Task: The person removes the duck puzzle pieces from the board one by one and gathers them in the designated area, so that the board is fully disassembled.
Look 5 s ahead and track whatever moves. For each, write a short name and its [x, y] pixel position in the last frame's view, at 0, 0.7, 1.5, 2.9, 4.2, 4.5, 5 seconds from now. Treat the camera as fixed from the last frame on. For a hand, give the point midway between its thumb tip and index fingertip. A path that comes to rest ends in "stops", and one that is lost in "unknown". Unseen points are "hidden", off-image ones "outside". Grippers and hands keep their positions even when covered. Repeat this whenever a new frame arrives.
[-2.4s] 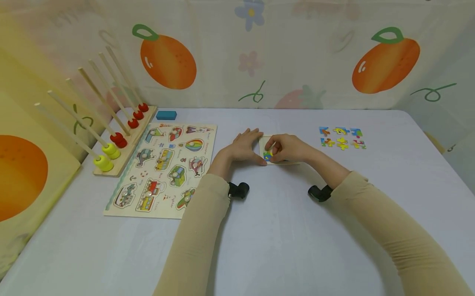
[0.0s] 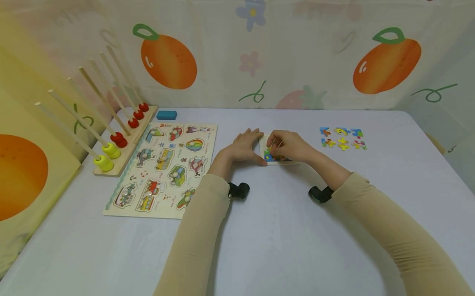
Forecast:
green and blue corner puzzle piece: [269, 155] [274, 151] [302, 145] [330, 153] stops
right hand: [265, 150] [270, 144] [298, 140] [325, 148] [324, 147] [321, 144] [307, 144]

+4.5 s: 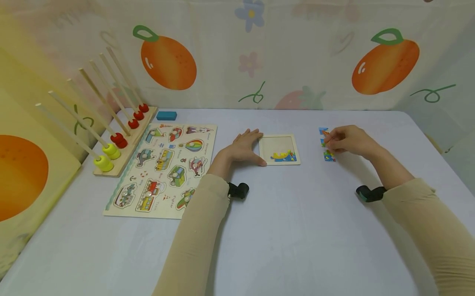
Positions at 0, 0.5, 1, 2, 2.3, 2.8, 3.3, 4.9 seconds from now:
right hand: [320, 144] [306, 145] [293, 148] [274, 156] [273, 157] [273, 157] [273, 157] [281, 149]

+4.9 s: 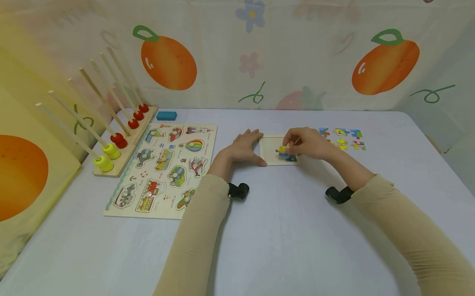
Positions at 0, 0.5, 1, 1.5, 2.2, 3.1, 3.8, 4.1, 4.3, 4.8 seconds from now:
yellow duck-body puzzle piece with blue edge: [283, 151] [299, 148] [320, 148] [337, 151] [347, 156] stops
right hand: [281, 149] [297, 145] [316, 145] [333, 149] [342, 153] [341, 154] [332, 146] [320, 146] [314, 146] [299, 149]

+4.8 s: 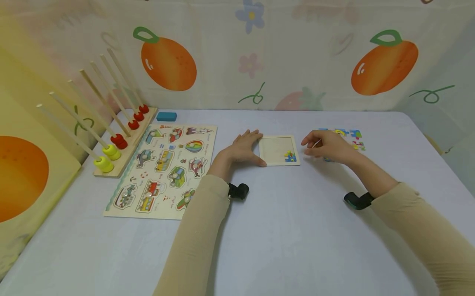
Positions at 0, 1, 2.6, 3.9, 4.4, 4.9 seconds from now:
blue and yellow corner puzzle piece: [291, 157] [290, 156] [290, 157] [291, 155] [297, 151] [311, 147]
right hand: [299, 150] [283, 153] [284, 156] [287, 152] [295, 148] [307, 145]

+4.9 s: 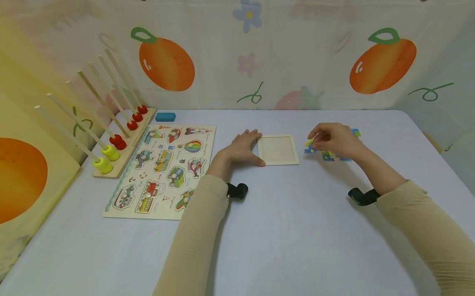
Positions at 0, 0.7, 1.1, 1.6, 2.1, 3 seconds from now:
blue and yellow corner puzzle piece: [310, 146] [333, 144] [346, 144] [358, 151] [363, 155] [362, 156]
right hand: [306, 144] [330, 141] [342, 143] [352, 146] [357, 149] [356, 152]

